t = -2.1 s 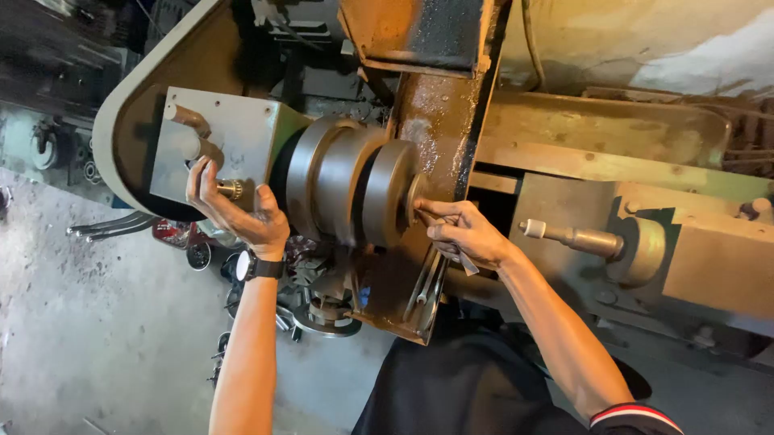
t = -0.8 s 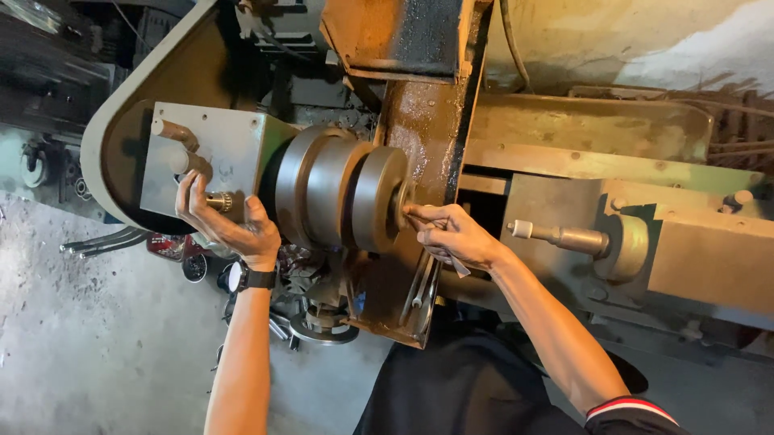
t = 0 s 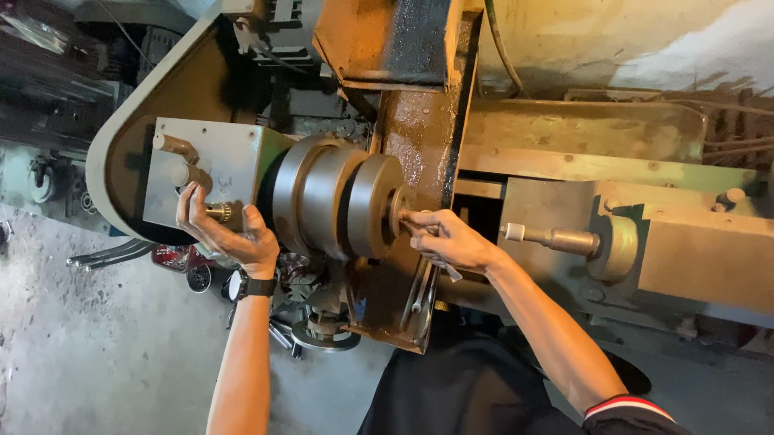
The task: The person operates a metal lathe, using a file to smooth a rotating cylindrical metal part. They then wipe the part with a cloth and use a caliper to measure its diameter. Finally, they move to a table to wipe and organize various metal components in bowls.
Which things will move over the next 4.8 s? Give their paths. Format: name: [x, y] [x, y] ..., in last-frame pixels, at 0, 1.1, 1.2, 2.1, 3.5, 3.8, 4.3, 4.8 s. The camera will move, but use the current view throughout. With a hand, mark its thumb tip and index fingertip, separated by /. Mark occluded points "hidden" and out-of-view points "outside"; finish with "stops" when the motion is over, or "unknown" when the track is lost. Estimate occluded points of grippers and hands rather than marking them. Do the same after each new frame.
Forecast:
thin abrasive file strip: [435, 250] [434, 212] [433, 211] [413, 204] [405, 214] stops
left hand: [251, 205]/[200, 185] [223, 203]/[182, 195] [224, 206]/[183, 197] [228, 201]/[190, 196] [222, 196]/[181, 191] [224, 201]/[181, 194] [232, 193]/[184, 186] [231, 193]/[185, 185]
right hand: [417, 241]/[411, 217] [445, 217]/[432, 214] [441, 215]/[426, 210] [421, 208]/[412, 202] [410, 231]/[388, 206] [407, 232]/[387, 210] [412, 232]/[392, 216] [412, 232]/[393, 217]

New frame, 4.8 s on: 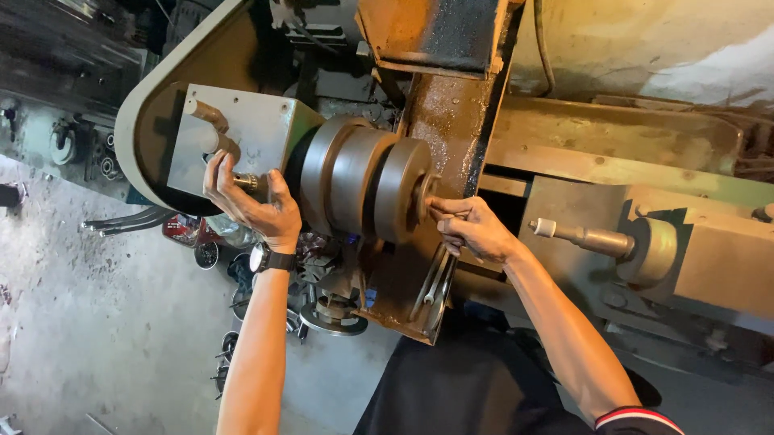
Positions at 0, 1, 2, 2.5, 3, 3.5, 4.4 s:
right hand: [441, 226]/[422, 209] [442, 234]/[422, 212] [440, 233]/[422, 213] [442, 227]/[424, 210] [442, 228]/[426, 214] [442, 229]/[429, 220] [439, 232]/[435, 227]

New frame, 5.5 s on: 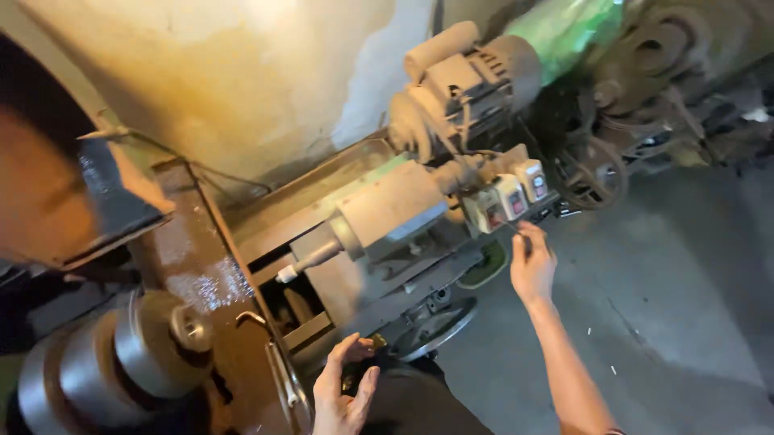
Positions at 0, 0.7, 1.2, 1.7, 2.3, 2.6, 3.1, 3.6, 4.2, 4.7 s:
grey-brown cloth rag: hidden hidden outside outside outside outside outside outside [330, 262] [239, 293]
round steel lathe chuck: [115, 362] [115, 362] [115, 362] [115, 362] [115, 362] [115, 362] [115, 362] [115, 362] [115, 362] [145, 322]
left hand: [374, 369]/[355, 337] [379, 373]/[358, 339] [319, 408]/[296, 383] [257, 402]/[252, 397] [234, 405]/[232, 404] outside outside outside [331, 318]/[311, 295] [73, 293]/[63, 293]
right hand: [520, 236]/[520, 233] [479, 227]/[479, 229] [430, 300]/[425, 305] [287, 364]/[283, 355] [263, 368]/[263, 357] [267, 397]/[268, 391] [264, 408]/[263, 404] outside/[103, 393] [348, 258]/[303, 210] [247, 308]/[229, 259]

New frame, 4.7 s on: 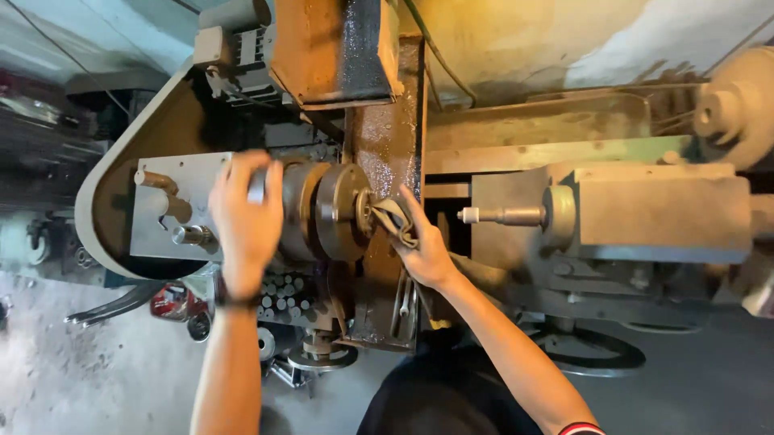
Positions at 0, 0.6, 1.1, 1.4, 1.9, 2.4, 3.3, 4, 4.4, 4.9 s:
grey-brown cloth rag: [394, 221] [390, 218] [414, 250] [436, 366] [234, 388] [228, 383] [186, 335] [251, 315] stops
smooth steel cylindrical pin: [185, 236] [185, 236] [185, 236] [185, 236] [185, 236] [127, 303] [255, 378] [397, 331] [379, 302] [387, 302]
needle roller bearing cage: [198, 236] [198, 236] [198, 236] [198, 236] [198, 236] [198, 236] [198, 236] [124, 233] [285, 301] [374, 306]
left hand: [277, 166]/[269, 161] [308, 280]/[296, 269] [373, 347]/[366, 325] [388, 397]/[382, 383] outside/[194, 394] outside/[196, 392] [193, 332]/[183, 323] [172, 224]/[131, 207] [301, 314]/[291, 281] [380, 323]/[371, 288]
right hand: [396, 240]/[403, 187] [382, 237]/[379, 206] [405, 230]/[399, 217] [443, 373]/[422, 335] [191, 304]/[199, 276] [144, 298]/[165, 283] [292, 375]/[281, 353] [416, 337]/[406, 312] [393, 311]/[390, 283] [387, 317]/[384, 295]

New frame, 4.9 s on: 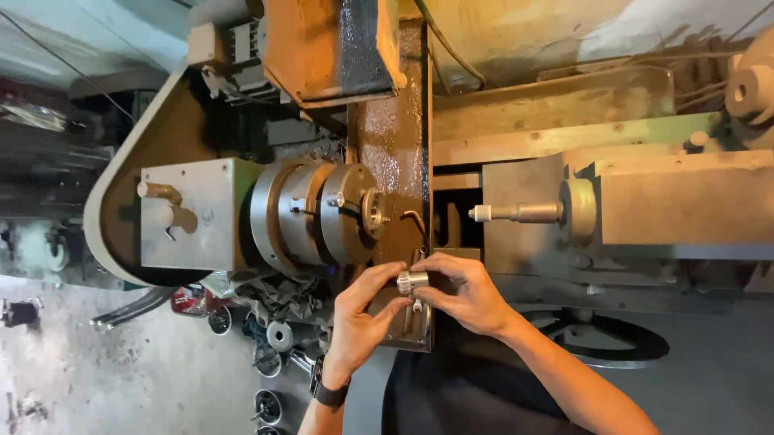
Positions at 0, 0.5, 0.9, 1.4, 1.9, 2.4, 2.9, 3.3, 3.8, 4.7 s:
smooth steel cylindrical pin: [417, 279] [406, 237] [400, 235] [401, 235] [417, 253] [417, 253] [417, 253] [417, 253] hidden hidden
needle roller bearing cage: [404, 283] [391, 236] hidden hidden hidden hidden hidden hidden hidden hidden
round steel lathe chuck: [314, 214] [331, 233] [331, 237] [335, 236] [341, 242] [357, 254] [360, 254] [351, 257] [347, 289] [314, 307]
long bent metal rod: [423, 245] hidden hidden hidden hidden hidden hidden [467, 293] [477, 321] [427, 381]
left hand: [409, 300]/[401, 266] [288, 227]/[284, 209] [288, 233]/[286, 214] [292, 233]/[287, 215] [297, 243]/[293, 220] [317, 256]/[310, 230] [313, 255]/[306, 229] [308, 254]/[278, 222] [303, 283]/[271, 249] [300, 307]/[263, 290]
right hand: [416, 295]/[412, 272] [401, 246]/[404, 229] [397, 252]/[399, 227] [398, 250]/[402, 225] [430, 182]/[403, 179] [435, 189]/[389, 208] [437, 184]/[388, 206] [466, 305]/[470, 290] [433, 427]/[461, 394] outside/[408, 425]

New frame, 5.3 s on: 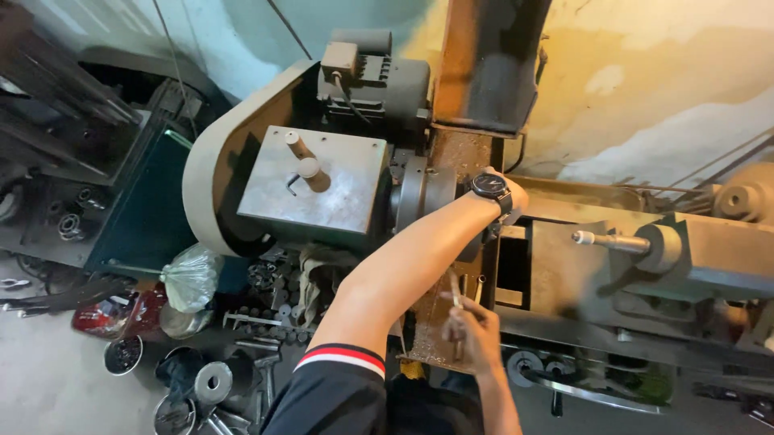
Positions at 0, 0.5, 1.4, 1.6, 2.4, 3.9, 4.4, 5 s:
smooth steel cylindrical pin: hidden hidden hidden hidden [441, 192] [345, 292] [268, 229] [271, 232]
needle roller bearing cage: hidden hidden hidden hidden hidden [357, 299] [278, 234] [280, 237]
long bent metal rod: [457, 308] [451, 309] [443, 321] [441, 323] [459, 253] [416, 299] [420, 300] [425, 313]
left hand: [496, 216]/[493, 203] [511, 236]/[510, 216] unknown
right hand: [446, 310]/[438, 299] [448, 307]/[440, 292] [401, 353]/[387, 359] [448, 335]/[438, 343] [445, 240]/[439, 227] [393, 315]/[384, 309] [420, 302]/[424, 297] [445, 295]/[442, 286]

